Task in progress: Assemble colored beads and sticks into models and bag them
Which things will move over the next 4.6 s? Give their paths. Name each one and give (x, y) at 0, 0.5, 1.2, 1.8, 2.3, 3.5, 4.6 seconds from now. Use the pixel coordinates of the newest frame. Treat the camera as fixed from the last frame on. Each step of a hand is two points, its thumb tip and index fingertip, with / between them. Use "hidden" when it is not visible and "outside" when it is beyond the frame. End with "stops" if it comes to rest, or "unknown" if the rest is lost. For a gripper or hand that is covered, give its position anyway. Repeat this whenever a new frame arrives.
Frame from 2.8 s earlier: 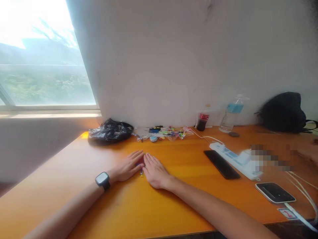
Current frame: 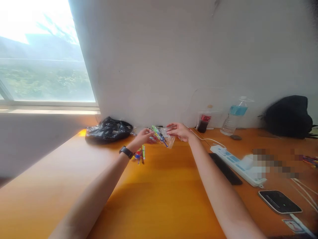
clear plastic bag: (162, 136) (160, 150) (151, 132) (141, 134) hidden (140, 131) (140, 131)
red bead: hidden hidden (155, 158) (155, 158) (162, 145) (151, 136) (152, 139)
red stick: hidden hidden (153, 163) (153, 163) (159, 143) (154, 139) (156, 139)
left hand: (157, 132)/(153, 134) (156, 140)/(153, 140) (147, 124)/(146, 122) (142, 135)/(140, 132) (148, 141)/(152, 138) (155, 143)/(153, 141) (154, 146)/(153, 145)
right hand: (166, 133)/(167, 127) (169, 152)/(164, 148) (168, 156)/(162, 153) (159, 157)/(156, 151) (162, 153)/(162, 150) (153, 139)/(151, 136) (153, 144)/(150, 143)

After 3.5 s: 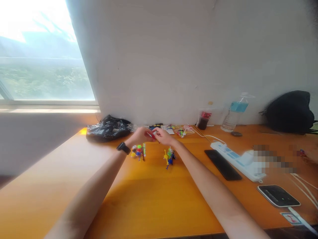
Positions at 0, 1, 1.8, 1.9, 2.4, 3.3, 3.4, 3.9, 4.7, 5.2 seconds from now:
red bead: (152, 134) (152, 137) (150, 145) stops
red stick: (155, 136) (156, 137) (158, 150) stops
yellow bead: (165, 157) (165, 157) (165, 157) (165, 157) (156, 142) (152, 140) (152, 142) (148, 146) (148, 147) (149, 149)
yellow stick: (166, 160) (166, 160) (166, 160) (166, 160) (153, 141) (155, 144) (156, 147) (151, 153) (154, 153) (158, 150)
left hand: (155, 141)/(153, 138) (154, 143)/(154, 142) (152, 152)/(153, 150) (151, 151)/(153, 149) (153, 145)/(152, 143) (151, 146)/(150, 143) (152, 150)/(152, 147) (149, 154)/(151, 151) stops
right hand: (153, 137)/(152, 134) (153, 141)/(151, 140) (161, 149)/(158, 148) (165, 151)/(160, 150) (162, 151)/(162, 147) (153, 142)/(154, 142) (154, 145)/(155, 143) (153, 153)/(154, 149) (154, 153)/(152, 151) (166, 155)/(163, 149)

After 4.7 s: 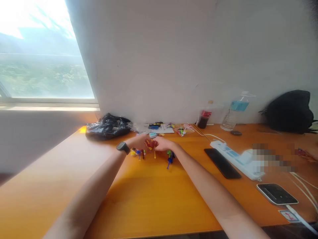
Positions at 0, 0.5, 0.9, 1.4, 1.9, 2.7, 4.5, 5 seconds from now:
green bead: (168, 152) (168, 152) (163, 142) (157, 129) (153, 129) (154, 135) hidden (151, 153)
green stick: hidden hidden (162, 139) (156, 124) (155, 125) (156, 140) hidden (169, 148)
blue bead: (170, 160) (170, 160) (170, 160) (170, 160) (170, 160) (170, 160) (162, 155) (158, 137)
blue stick: (168, 165) (168, 165) (168, 165) (168, 165) (168, 165) (168, 165) (161, 159) (156, 136)
left hand: (149, 151)/(151, 149) (150, 151)/(152, 149) (151, 148)/(154, 144) (159, 130)/(158, 129) (155, 131)/(154, 131) (154, 138)/(154, 136) unknown
right hand: (154, 152)/(152, 150) (166, 153)/(163, 148) (164, 145)/(165, 144) (156, 128)/(158, 129) (154, 130)/(153, 131) (151, 134)/(155, 137) (166, 158)/(161, 155) (159, 142)/(157, 138)

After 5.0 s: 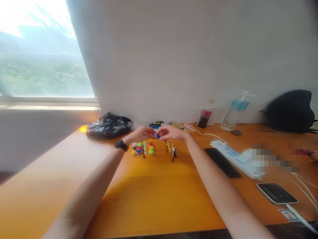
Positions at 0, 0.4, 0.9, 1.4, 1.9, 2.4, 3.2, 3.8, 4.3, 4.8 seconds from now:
blue bead: (158, 135) (157, 129) (157, 133) hidden hidden hidden (157, 143) stops
blue stick: (157, 135) (158, 129) (158, 137) (162, 144) (162, 144) (161, 143) (163, 145) stops
white bead: (174, 150) (174, 150) (174, 150) (174, 150) (174, 150) (174, 150) (174, 150) (174, 150) (168, 133) (158, 130)
white stick: (173, 153) (173, 153) (173, 153) hidden hidden hidden hidden hidden (171, 136) (160, 132)
left hand: (155, 138)/(157, 136) (159, 132)/(157, 130) (158, 138)/(157, 136) (157, 142)/(156, 142) (158, 142)/(156, 141) (159, 143)/(156, 141) (156, 145)/(159, 144) (158, 141)/(159, 140) (163, 134)/(162, 133) (160, 130)/(160, 130)
right hand: (159, 141)/(157, 137) (156, 130)/(158, 128) (156, 135)/(159, 135) (157, 141)/(159, 141) (154, 139)/(157, 140) (152, 137)/(156, 140) (160, 148)/(160, 142) (173, 152)/(174, 146) (169, 135)/(169, 133) (159, 129)/(159, 128)

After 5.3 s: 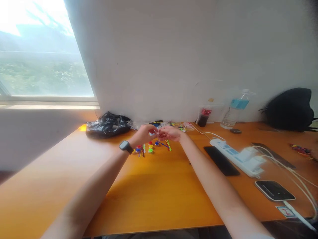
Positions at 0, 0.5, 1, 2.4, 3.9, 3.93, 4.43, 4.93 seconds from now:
green stick: (169, 145) (169, 145) (169, 145) (169, 145) (169, 145) (169, 145) (169, 145) (164, 140)
white bead: (157, 132) (155, 134) (159, 150) (155, 146) stops
white stick: (158, 135) (161, 139) hidden (163, 145) stops
black bead: hidden hidden hidden (175, 139) (159, 135) (159, 135) (159, 153) (158, 152)
black stick: hidden hidden hidden (177, 142) (162, 138) (162, 138) (167, 145) (163, 147)
left hand: (158, 135)/(158, 134) (157, 139)/(157, 138) (161, 151)/(162, 150) (162, 136)/(163, 133) (157, 141)/(157, 139) (157, 141)/(158, 140) (160, 158)/(162, 155) (158, 154)/(159, 150)

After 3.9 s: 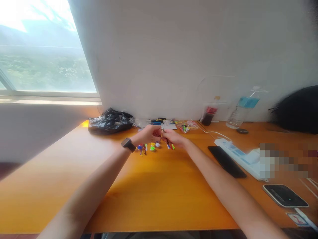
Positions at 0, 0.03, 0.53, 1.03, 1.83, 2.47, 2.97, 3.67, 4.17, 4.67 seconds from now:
green stick: (173, 146) (173, 146) (173, 146) (167, 139) (164, 149) stops
black bead: (161, 133) (162, 133) (162, 152) (160, 151) (157, 149) stops
black stick: (164, 136) (165, 136) (169, 143) (166, 146) (162, 148) hidden hidden hidden hidden hidden
clear bag of bead-and-stick models: (184, 127) (184, 127) (184, 127) (184, 127) (184, 127) (184, 127) (184, 127) (180, 135) (176, 165) (177, 167)
left hand: (159, 139)/(160, 138) (160, 139)/(160, 138) (162, 156)/(164, 153) (160, 153)/(161, 149) (155, 138)/(156, 137) (156, 147)/(159, 149) (151, 143)/(155, 145) (157, 137)/(159, 138) (164, 141)/(163, 141) (169, 145)/(169, 143)
right hand: (161, 137)/(162, 137) (162, 136)/(162, 137) (165, 141)/(165, 138) (163, 142)/(163, 139) (159, 145)/(159, 145) (150, 133)/(151, 135) (151, 135)/(148, 137) (177, 141)/(180, 140) (177, 149)/(178, 144) (180, 158)/(176, 154)

